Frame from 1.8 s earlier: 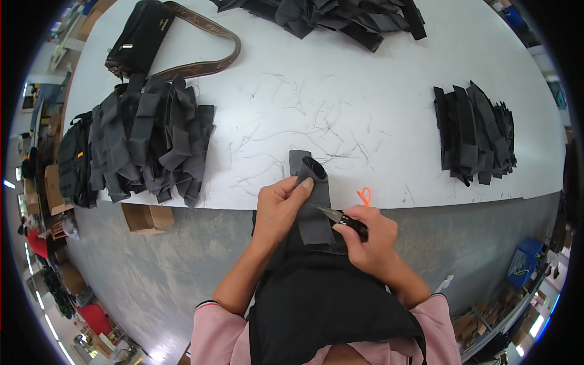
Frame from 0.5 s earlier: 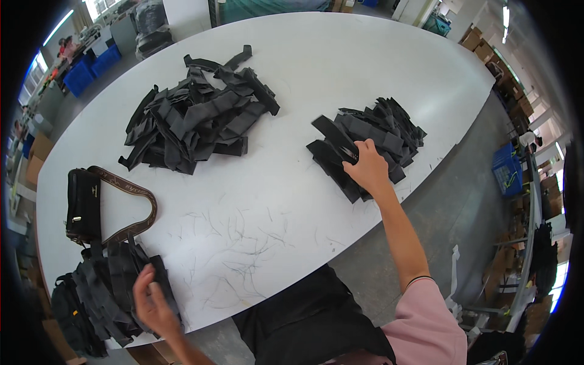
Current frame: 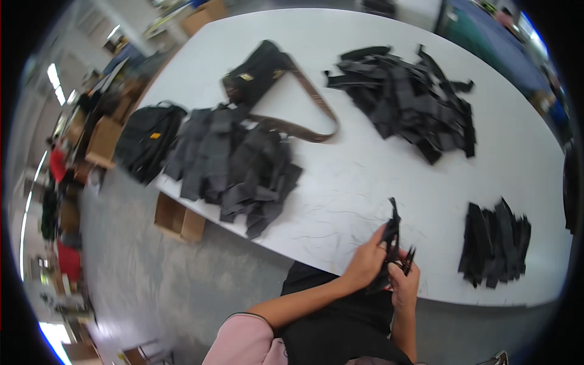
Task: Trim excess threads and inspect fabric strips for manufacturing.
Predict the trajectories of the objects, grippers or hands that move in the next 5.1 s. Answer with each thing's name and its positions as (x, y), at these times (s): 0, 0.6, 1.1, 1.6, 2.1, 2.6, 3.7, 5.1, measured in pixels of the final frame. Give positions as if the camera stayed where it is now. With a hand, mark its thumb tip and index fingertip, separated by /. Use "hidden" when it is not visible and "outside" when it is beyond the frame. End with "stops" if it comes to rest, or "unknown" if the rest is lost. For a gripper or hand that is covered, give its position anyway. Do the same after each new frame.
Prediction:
thread snips with orange cord: (409, 260) (380, 252) (381, 271) (385, 274) (389, 277) (374, 281) (372, 284) (365, 291)
dark gray fabric strip: (391, 245) (360, 248) (352, 275) (351, 280) (349, 283) (352, 283) (350, 285) (342, 294)
left hand: (383, 247)/(385, 226) (351, 248)/(357, 244) (354, 245)/(358, 261) (356, 247)/(354, 268) (358, 256)/(352, 273) (359, 255)/(351, 270) (359, 256)/(346, 271) (364, 264)/(357, 282)
right hand: (387, 266)/(391, 249) (377, 256)/(374, 244) (375, 274)/(383, 257) (387, 282)/(378, 267) (385, 291)/(386, 274) (374, 286)/(377, 272) (373, 287)/(378, 274) (369, 299)/(368, 286)

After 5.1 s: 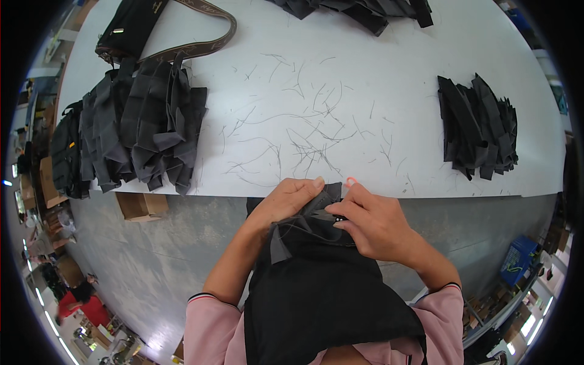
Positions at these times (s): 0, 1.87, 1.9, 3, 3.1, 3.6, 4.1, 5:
thread snips with orange cord: (335, 217) (341, 195) (341, 196) (348, 185) (343, 200) (324, 204) (318, 214) (326, 200)
dark gray fabric strip: (307, 224) (311, 166) (311, 166) (300, 165) (295, 165) (280, 156) stops
left hand: (324, 178)/(323, 203) (312, 199)/(310, 172) (312, 199)/(311, 172) (314, 190)/(309, 164) (309, 173)/(305, 157) (254, 144)/(295, 132) (257, 149)/(295, 136) (266, 157)/(301, 143)
right hand: (343, 225)/(336, 210) (346, 201)/(342, 188) (347, 202)/(343, 189) (332, 196)/(334, 181) (323, 194)/(324, 184) (313, 208)/(324, 193) (314, 217)/(317, 201) (320, 205)/(324, 190)

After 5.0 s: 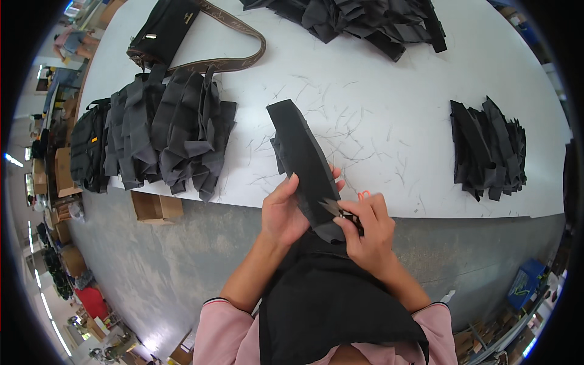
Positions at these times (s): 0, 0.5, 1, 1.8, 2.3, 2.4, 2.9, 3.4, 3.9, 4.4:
thread snips with orange cord: (344, 214) (334, 210) (359, 203) (344, 202) (347, 213) (349, 196) (352, 196) (324, 213) (319, 212) (335, 204)
dark gray fabric strip: (306, 171) (307, 171) (313, 170) (324, 144) (296, 151) (303, 152) (310, 166) (314, 178) (321, 179) (322, 168)
left hand: (291, 170)/(323, 160) (296, 174)/(326, 164) (296, 174)/(322, 166) (314, 159)/(329, 151) (281, 145)/(298, 148) (286, 148)/(302, 150) (291, 165)/(312, 161) (316, 177)/(346, 172) (322, 178)/(351, 175) (308, 170)/(327, 168)
right hand: (338, 218)/(343, 204) (337, 215)/(339, 204) (353, 204)/(357, 193) (334, 200)/(335, 191) (326, 208)/(332, 201) (335, 198)/(345, 184) (343, 199)/(348, 188) (322, 211)/(323, 199) (320, 215)/(320, 201) (327, 204)/(339, 180)

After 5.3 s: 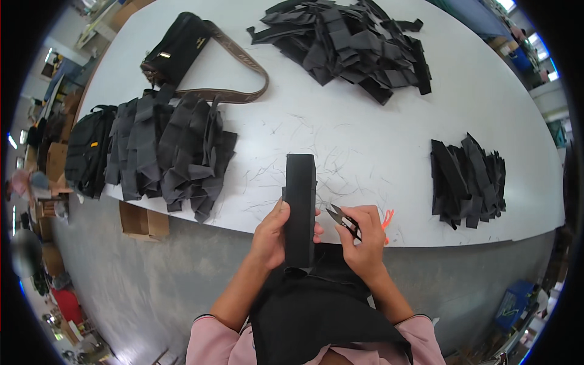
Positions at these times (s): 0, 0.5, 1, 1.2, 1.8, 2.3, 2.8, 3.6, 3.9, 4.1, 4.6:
thread snips with orange cord: (346, 223) (339, 217) (341, 223) (349, 221) (333, 219) (360, 205) (352, 212) (358, 224) (358, 230) stops
dark gray fabric strip: (299, 213) (303, 221) (306, 225) (308, 226) (312, 230) (322, 242) (316, 246) (310, 264) (310, 266) (308, 266) (316, 239)
left hand: (282, 201)/(305, 196) (288, 208)/(312, 205) (289, 211)/(313, 209) (294, 212)/(316, 207) (305, 217)/(321, 209) (317, 218)/(334, 204) (318, 216)/(334, 204) (322, 237)/(338, 230) (322, 238)/(336, 232) (322, 238)/(336, 232) (326, 242)/(337, 223)
right hand: (338, 224)/(343, 210) (338, 219)/(340, 207) (342, 222)/(341, 211) (343, 221)/(343, 209) (333, 221)/(332, 211) (340, 214)/(340, 208) (348, 217)/(351, 204) (366, 229)/(359, 215) (363, 237)/(359, 223) (363, 237)/(360, 223) (360, 240)/(357, 228)

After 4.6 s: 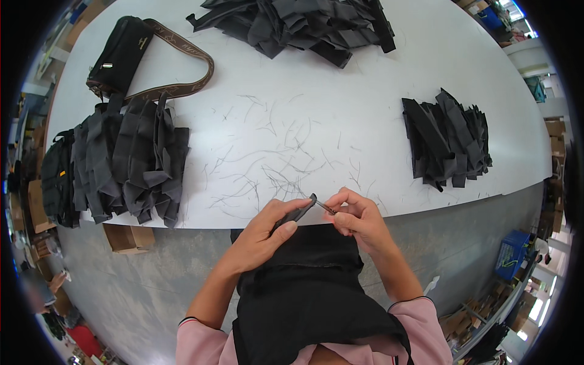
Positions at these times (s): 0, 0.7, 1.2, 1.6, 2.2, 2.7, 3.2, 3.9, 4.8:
thread snips with orange cord: (330, 210) (329, 205) (313, 167) (316, 210) (309, 208) (309, 216) (320, 217) (308, 235) (331, 207)
dark gray fabric strip: (285, 223) (278, 204) (282, 216) (279, 217) (287, 222) (287, 227) (287, 226) (292, 220) (288, 219)
left hand: (296, 225)/(306, 201) (296, 217)/(292, 186) (290, 216)/(293, 194) (284, 206)/(286, 198) (287, 218)/(296, 203) (289, 225)/(301, 208) (289, 224)/(297, 207) (288, 209)/(295, 206) (295, 222)/(294, 202)
right hand: (335, 216)/(329, 204) (326, 212)/(326, 201) (296, 179)/(301, 178) (316, 213)/(317, 200) (312, 213)/(311, 199) (309, 218)/(307, 205) (314, 218)/(317, 205) (298, 226)/(300, 220) (329, 210)/(333, 196)

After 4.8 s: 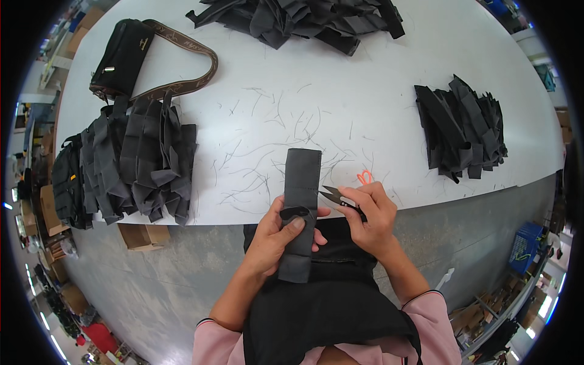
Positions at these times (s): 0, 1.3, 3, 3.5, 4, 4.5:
thread snips with orange cord: (344, 202) (320, 207) (310, 220) (310, 220) (306, 222) (315, 210)
dark gray fabric strip: (299, 214) (308, 216) (278, 196) (293, 216) (294, 220) (290, 203)
left hand: (306, 217)/(306, 197) (313, 224)/(310, 197) (277, 203)/(273, 179) (295, 222)/(296, 199) (299, 229)/(303, 206) (291, 209)/(292, 188)
right hand: (342, 205)/(345, 189) (328, 212)/(318, 192) (315, 226)/(312, 212) (317, 225)/(309, 211) (315, 226)/(304, 213) (319, 214)/(311, 201)

